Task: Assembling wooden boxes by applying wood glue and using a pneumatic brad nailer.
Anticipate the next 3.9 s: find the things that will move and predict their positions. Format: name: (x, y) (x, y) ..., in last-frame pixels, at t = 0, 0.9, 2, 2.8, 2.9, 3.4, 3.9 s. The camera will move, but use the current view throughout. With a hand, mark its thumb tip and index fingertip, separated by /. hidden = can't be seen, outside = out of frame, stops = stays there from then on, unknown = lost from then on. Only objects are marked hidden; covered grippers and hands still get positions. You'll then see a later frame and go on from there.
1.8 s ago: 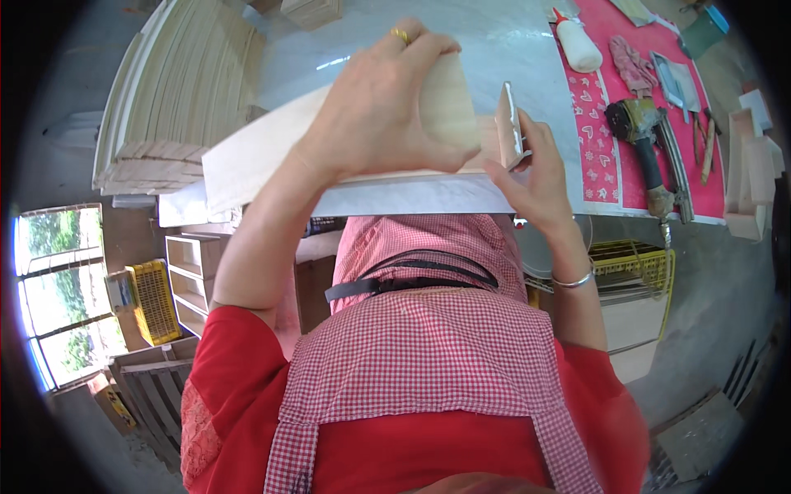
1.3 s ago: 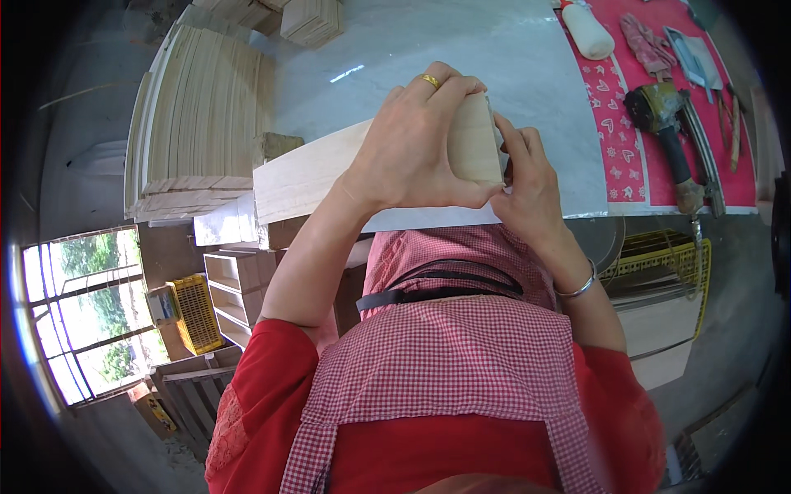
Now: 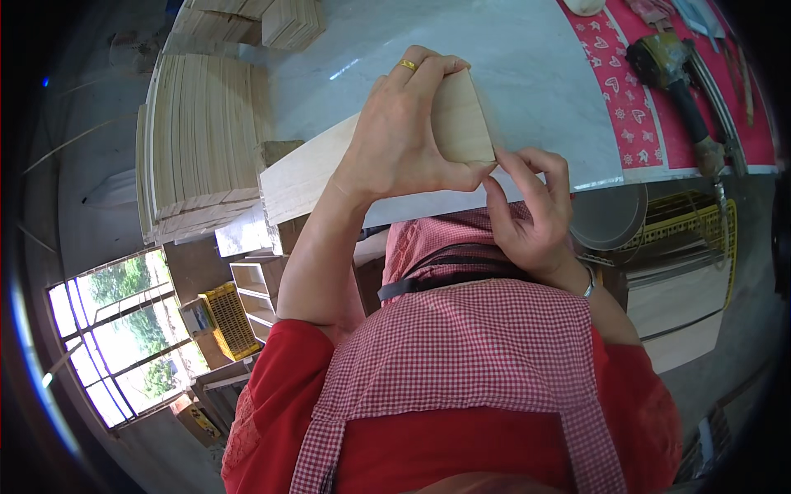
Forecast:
wooden box frame: (371, 154) (368, 151) (368, 159) (382, 141) stops
yellow pneumatic brad nailer: (677, 89) (677, 89) (670, 69) (616, 123) (598, 137) (575, 121) (541, 70)
left hand: (475, 161)/(463, 70) (472, 159)/(457, 73) (491, 141)/(466, 60) (505, 133)/(473, 49) (506, 131)/(474, 49) (508, 138)/(475, 53) (510, 135)/(463, 68)
right hand: (492, 182)/(503, 148) (477, 159)/(505, 80) (687, 117)/(697, 78) (652, 173)/(653, 90) (635, 184)/(640, 98) (625, 178)/(629, 85) (604, 134)/(586, 26)

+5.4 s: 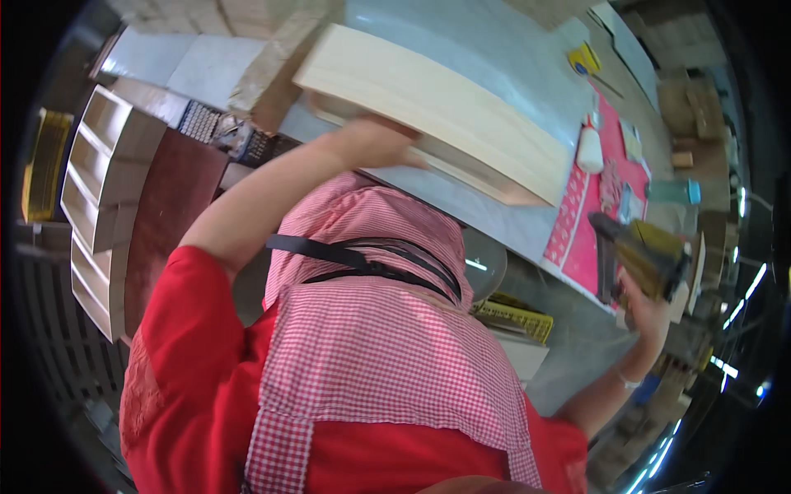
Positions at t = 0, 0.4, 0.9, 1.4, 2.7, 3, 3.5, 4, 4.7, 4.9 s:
wooden box frame: (439, 117) (506, 159) (481, 155) (486, 153) (486, 147) (484, 147) (485, 147) (491, 152) stops
yellow pneumatic brad nailer: (637, 257) (657, 254) (630, 181) (609, 131) (606, 114) (605, 104) (602, 95) (587, 84) (602, 151) (602, 150)
left hand: (425, 169)/(413, 134) (470, 249)/(480, 221) (453, 79)/(461, 97) (464, 96)/(464, 106) (448, 160)/(466, 87) (447, 161)/(466, 88) (445, 163)/(465, 90) (453, 176)/(454, 86) (450, 143)/(448, 88) (440, 134)/(448, 90)
right hand: (622, 279)/(633, 263) (634, 280)/(651, 264) (617, 232)/(633, 187) (599, 187)/(602, 132) (590, 167)/(599, 129) (588, 153)/(599, 119) (587, 142)/(597, 110) (579, 118)/(592, 107) (595, 216)/(600, 162) (596, 213)/(603, 162)

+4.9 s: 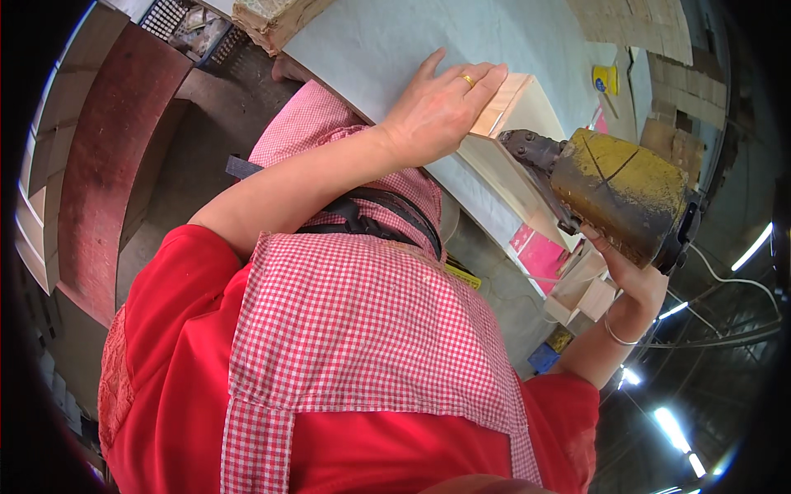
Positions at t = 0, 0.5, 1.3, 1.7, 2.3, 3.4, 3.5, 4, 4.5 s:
wooden box frame: (517, 154) (514, 157) (489, 114) (480, 97) (492, 102) (492, 114) (494, 111) (504, 104) (533, 117)
yellow pneumatic brad nailer: (614, 195) (606, 188) (571, 223) (552, 225) (561, 237) stops
left hand: (469, 107)/(500, 70) (471, 112)/(501, 68) (444, 28)/(423, 14) (449, 15)/(406, 3) (377, 8)/(377, 28) (355, 23)/(392, 25) (357, 26)/(393, 26) (363, 24)/(393, 22) (402, 7)/(424, 2)
right hand: (587, 243)/(611, 206) (584, 235)/(602, 200) (557, 241)/(580, 233) (540, 231)/(560, 228) (529, 215)/(518, 197) (521, 226)/(533, 210) (518, 224)/(529, 208) (529, 227)/(539, 208) (569, 247)/(584, 225)

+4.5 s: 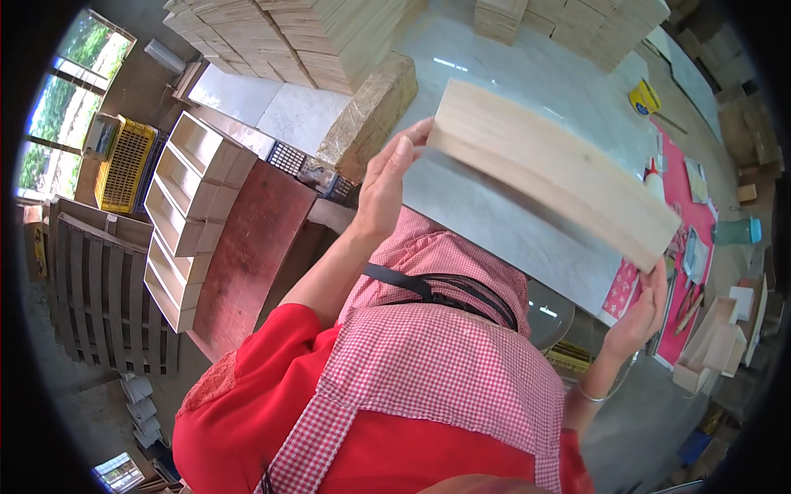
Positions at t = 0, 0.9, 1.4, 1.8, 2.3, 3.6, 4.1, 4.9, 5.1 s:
wooden box frame: (556, 173) (529, 186) stops
white glue bottle with red nozzle: (654, 183) (654, 183) (658, 197) (663, 187) (518, 189) (557, 143) (612, 192) (662, 256) (666, 265)
left hand: (403, 137)/(430, 124) (427, 92)/(438, 105) (503, 239)/(500, 235) (519, 260)/(505, 254) (514, 285)/(508, 269) (509, 286)/(507, 277) (507, 289)/(507, 280) stops
right hand: (651, 288)/(663, 258) (644, 230)/(643, 218) (647, 194)/(667, 202) (665, 201)/(674, 193) (519, 208)/(553, 163) (554, 152)/(587, 124) (610, 200)/(642, 180) (661, 261)/(684, 253) (664, 268)/(688, 262)

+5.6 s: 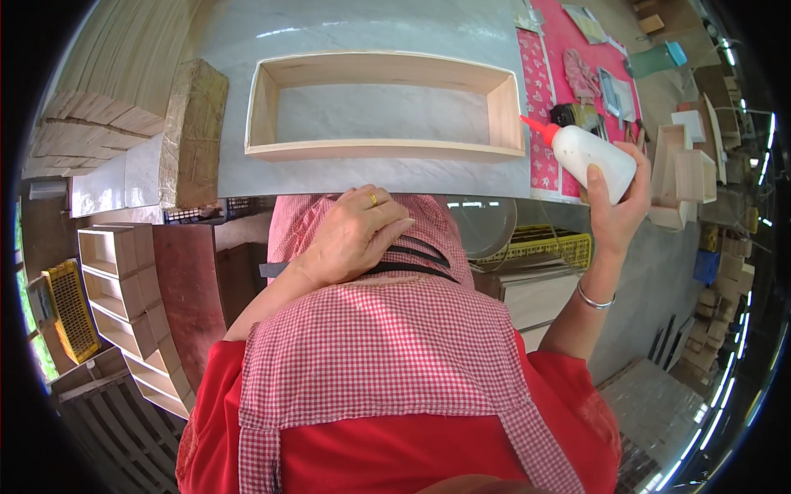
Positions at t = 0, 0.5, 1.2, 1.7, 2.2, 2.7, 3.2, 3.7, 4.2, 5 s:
white glue bottle with red nozzle: (590, 159) (547, 172) (342, 141) (472, 161) (560, 192) (593, 191) (552, 49) (544, 63) stops
thin plywood panel: hidden hidden hidden hidden hidden hidden hidden (547, 341) (543, 337) (634, 143)
left hand: (402, 225)/(400, 219) (404, 229)/(404, 221) (388, 234)/(392, 222) (399, 233)/(403, 221) (404, 233)/(404, 225) (404, 230)/(404, 222) (389, 226)/(388, 220) (380, 204)/(387, 203) (385, 212)/(392, 208) (353, 203)/(345, 191)
right hand: (593, 167)/(617, 146) (560, 179)/(588, 148) (356, 150)/(379, 89) (484, 172)/(516, 123) (569, 198)/(594, 171) (597, 199)/(621, 181) (537, 60)/(559, 60) (582, 299)/(590, 310) (527, 329)/(532, 356) (610, 226)/(652, 193)

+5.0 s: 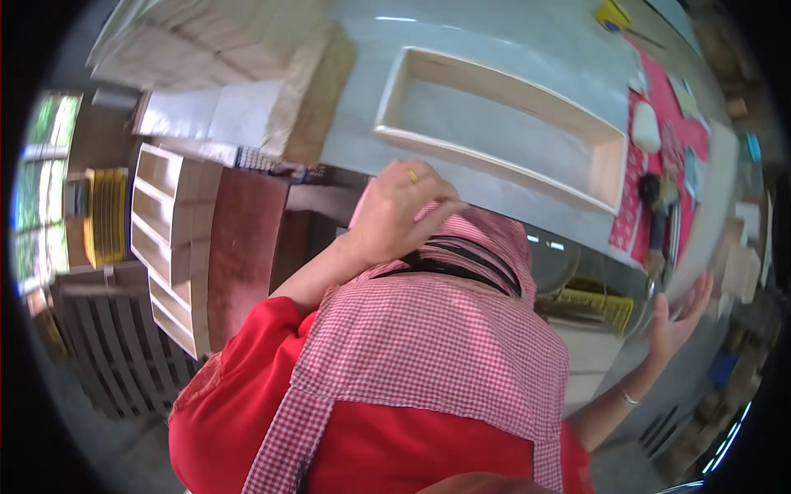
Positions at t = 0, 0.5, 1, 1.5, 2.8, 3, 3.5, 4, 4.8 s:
wooden box frame: (504, 127) (504, 127) (504, 127) (504, 127) (504, 127) (504, 127) (504, 127) (504, 127) (483, 162)
yellow pneumatic brad nailer: (660, 212) (660, 212) (660, 212) (660, 212) (660, 212) (656, 200) (682, 237) (666, 248) (647, 229)
thin plywood panel: (704, 222) (481, 114) (485, 121) (490, 123) (524, 130) (524, 130) (497, 119) (498, 119) (484, 114)
left hand: (450, 206)/(446, 193) (381, 141)/(369, 122) (374, 137)/(367, 127) (355, 138)/(349, 132) (348, 138)/(337, 126) (450, 140)/(445, 92) (560, 184)/(576, 120) (569, 177)/(583, 113) (444, 144)/(461, 70)
right hand: (662, 294)/(706, 273) (583, 182)/(580, 86) (573, 182)/(569, 92) (556, 178)/(552, 91) (626, 214)/(642, 197) (645, 218)/(667, 208) (665, 252)/(671, 250) (650, 271)/(666, 251) (629, 254)/(642, 236)

